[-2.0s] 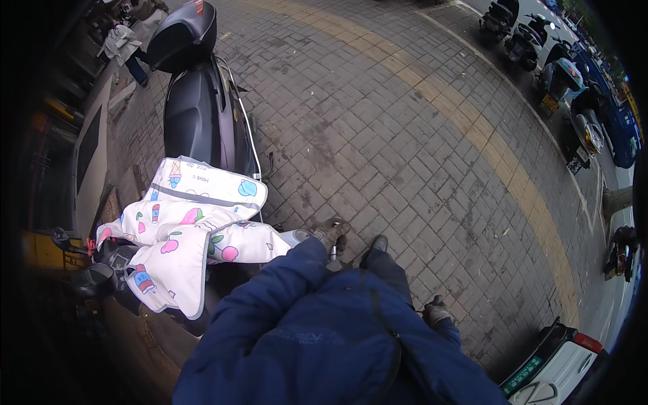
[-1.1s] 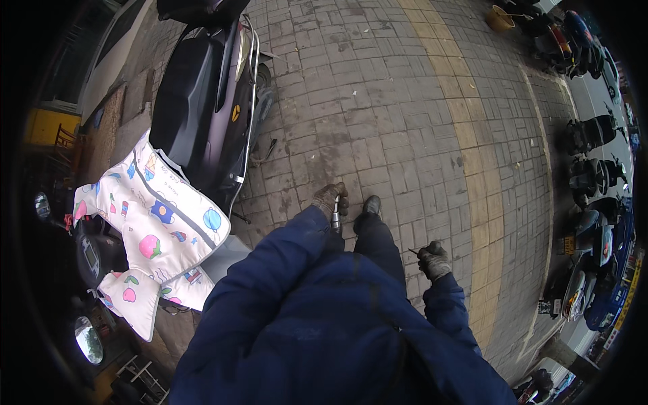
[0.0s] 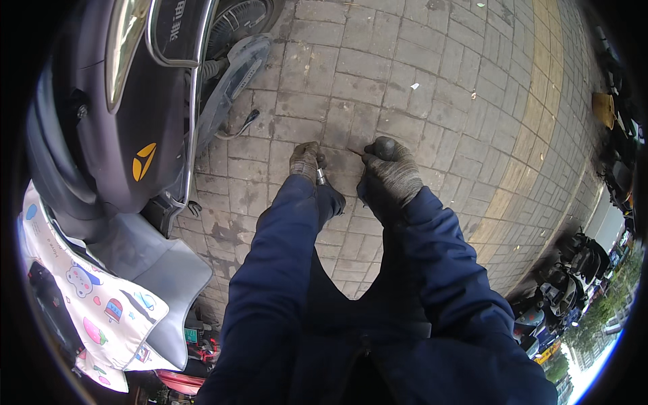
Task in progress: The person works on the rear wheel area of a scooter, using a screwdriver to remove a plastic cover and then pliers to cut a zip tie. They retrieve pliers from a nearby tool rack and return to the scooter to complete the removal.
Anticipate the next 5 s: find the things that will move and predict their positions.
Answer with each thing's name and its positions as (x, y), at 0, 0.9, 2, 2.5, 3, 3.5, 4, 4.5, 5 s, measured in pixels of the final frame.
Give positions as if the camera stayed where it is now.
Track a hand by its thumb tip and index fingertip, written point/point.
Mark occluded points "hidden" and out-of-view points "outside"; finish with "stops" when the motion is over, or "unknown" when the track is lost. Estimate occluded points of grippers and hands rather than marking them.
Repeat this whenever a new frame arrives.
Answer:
gray T-handle screwdriver: (379, 152) (322, 49) (317, 54) (320, 52) (318, 55) (311, 58) (307, 58) stops
short chrome socket: (321, 177) (346, 148) stops
long dark metal socket: (318, 165) (336, 125) stops
left hand: (314, 142)/(314, 143) (236, 80)/(216, 77) (259, 50)/(251, 47) (247, 72)/(234, 64) (243, 83)/(228, 79) (248, 76)/(231, 65) (254, 68)/(246, 53) (260, 58)/(249, 46) (259, 58)/(248, 46)
right hand: (363, 158)/(368, 148) (311, 52)/(312, 50) (307, 62)/(307, 57) (311, 60)/(311, 54) (308, 62)/(306, 58) (300, 70)/(301, 61) (297, 69)/(296, 63) stops

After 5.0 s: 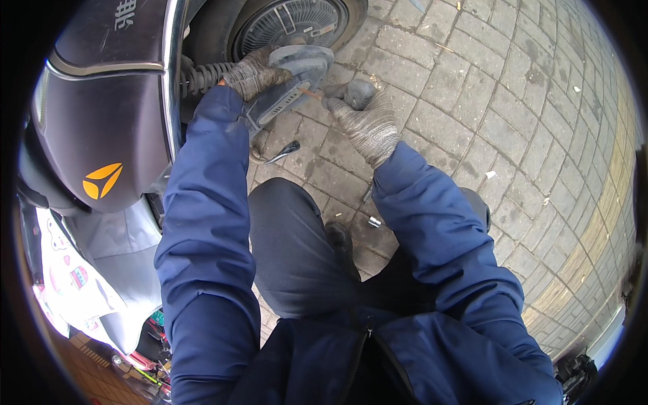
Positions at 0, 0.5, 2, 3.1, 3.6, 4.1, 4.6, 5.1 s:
gray T-handle screwdriver: (347, 96) (343, 115) (355, 104) (362, 65) (364, 91) (358, 89) (348, 93) (342, 99)
left hand: (290, 77)/(286, 57) (289, 79)/(283, 59) (299, 65)/(304, 51) (300, 66)/(306, 48) (300, 64)/(307, 48) (289, 75)/(284, 62) (294, 79)/(285, 63) (291, 66)/(270, 54)
right hand: (327, 102)/(330, 98) (334, 109)/(331, 102) (337, 103)/(339, 98) (351, 67)/(349, 69) (348, 93)/(347, 91) (338, 91)/(342, 87) (337, 98)/(337, 90) (322, 107)/(328, 101)

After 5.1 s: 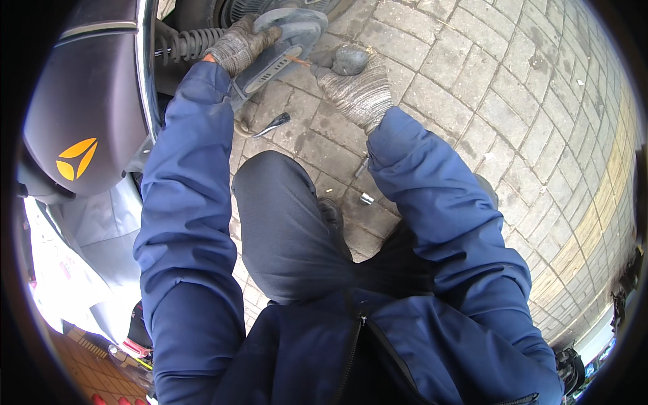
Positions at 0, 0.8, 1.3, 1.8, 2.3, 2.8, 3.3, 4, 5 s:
gray T-handle screwdriver: (336, 65) (324, 82) (334, 82) (336, 82) (333, 86) (330, 95) (313, 92) (297, 30) (352, 66)
left hand: (282, 32)/(261, 21) (283, 34)/(266, 21) (301, 11)/(287, 19) (304, 3)/(292, 13) (304, 3)/(290, 15) (303, 1)/(286, 18) (306, 4)/(294, 16) (297, 3)/(291, 7) outside/(281, 3)
right hand: (314, 73)/(321, 67) (317, 78)/(313, 69) (333, 73)/(323, 65) (320, 86)/(315, 72) (313, 87)/(315, 81) (311, 96)/(315, 91) (296, 97)/(299, 80) (292, 45)/(297, 32) (335, 70)/(335, 65)

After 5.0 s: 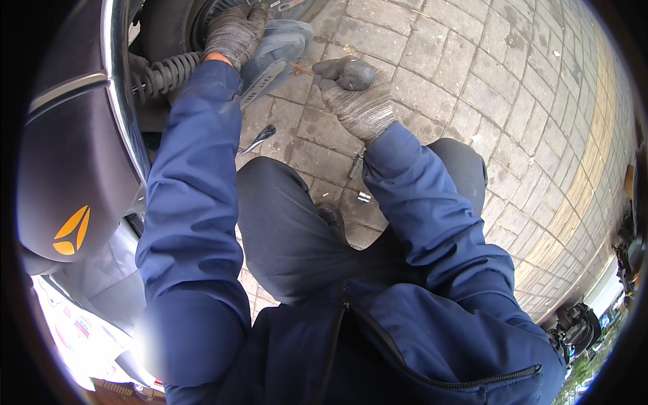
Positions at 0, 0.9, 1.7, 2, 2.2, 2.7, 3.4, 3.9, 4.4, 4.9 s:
gray T-handle screwdriver: (339, 75) (345, 52) (335, 25) (341, 37) (340, 42) (347, 49) (338, 58) (345, 52) (340, 58) (314, 111)
left hand: (264, 6)/(253, 13) (279, 10)/(257, 21) (277, 10)/(260, 24) (276, 12)/(256, 24) (276, 12)/(257, 25) (273, 11)/(256, 23) (268, 8)/(255, 18) (271, 5)/(254, 19) (273, 6)/(254, 19) (278, 13)/(264, 23)
right hand: (322, 81)/(322, 76) (331, 57)/(334, 55) (325, 30)/(321, 32) (324, 40)/(328, 42) (321, 53)/(324, 54) (325, 57)/(333, 56) (330, 58)/(336, 50) (323, 54)/(325, 54) (320, 60)/(322, 59) (311, 118)/(301, 96)

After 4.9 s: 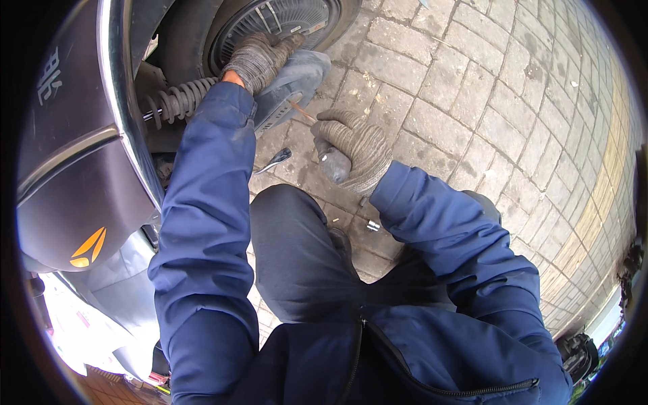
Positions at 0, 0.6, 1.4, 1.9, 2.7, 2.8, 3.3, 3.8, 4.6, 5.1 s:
gray T-handle screwdriver: (328, 149) (345, 132) (291, 67) (282, 46) (387, 92) (375, 93) (360, 111) (329, 137) (316, 149) (322, 144)
left hand: (298, 40)/(284, 48) (302, 66)/(300, 52) (291, 43)/(291, 39) (319, 94)/(291, 71) (323, 115)/(319, 112) (306, 114)/(307, 114) (268, 126)/(278, 121) (289, 114)/(292, 108) (283, 126)/(282, 117) (290, 123)/(288, 116)
right hand: (325, 155)/(317, 133) (326, 125)/(328, 121) (298, 87)/(307, 68) (302, 82)/(303, 67) (360, 99)/(373, 94) (348, 102)/(359, 97) (332, 116)/(340, 111) (316, 130)/(316, 132) (306, 137)/(304, 139) (315, 130)/(312, 134)

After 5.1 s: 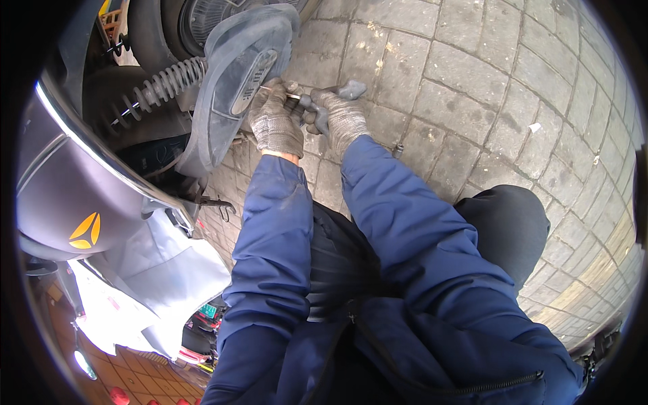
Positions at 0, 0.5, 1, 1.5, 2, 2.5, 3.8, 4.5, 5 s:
gray T-handle screwdriver: (324, 103) (346, 61) (353, 49) (339, 31) (322, 7) (314, 13) (309, 18) (320, 19) (319, 15)
left hand: (282, 86)/(281, 80) (238, 47)/(206, 44) (252, 25)/(214, 24) (256, 25)/(220, 28) (259, 25)/(225, 27) (257, 23)/(226, 25) (259, 23)/(227, 26) stops
right hand: (313, 89)/(312, 94) (332, 54)/(340, 53) (335, 44)/(341, 45) (316, 27)/(326, 19) outside (289, 23)/outside (291, 27)/(302, 9) (297, 26)/(317, 14) (298, 25)/(313, 10)

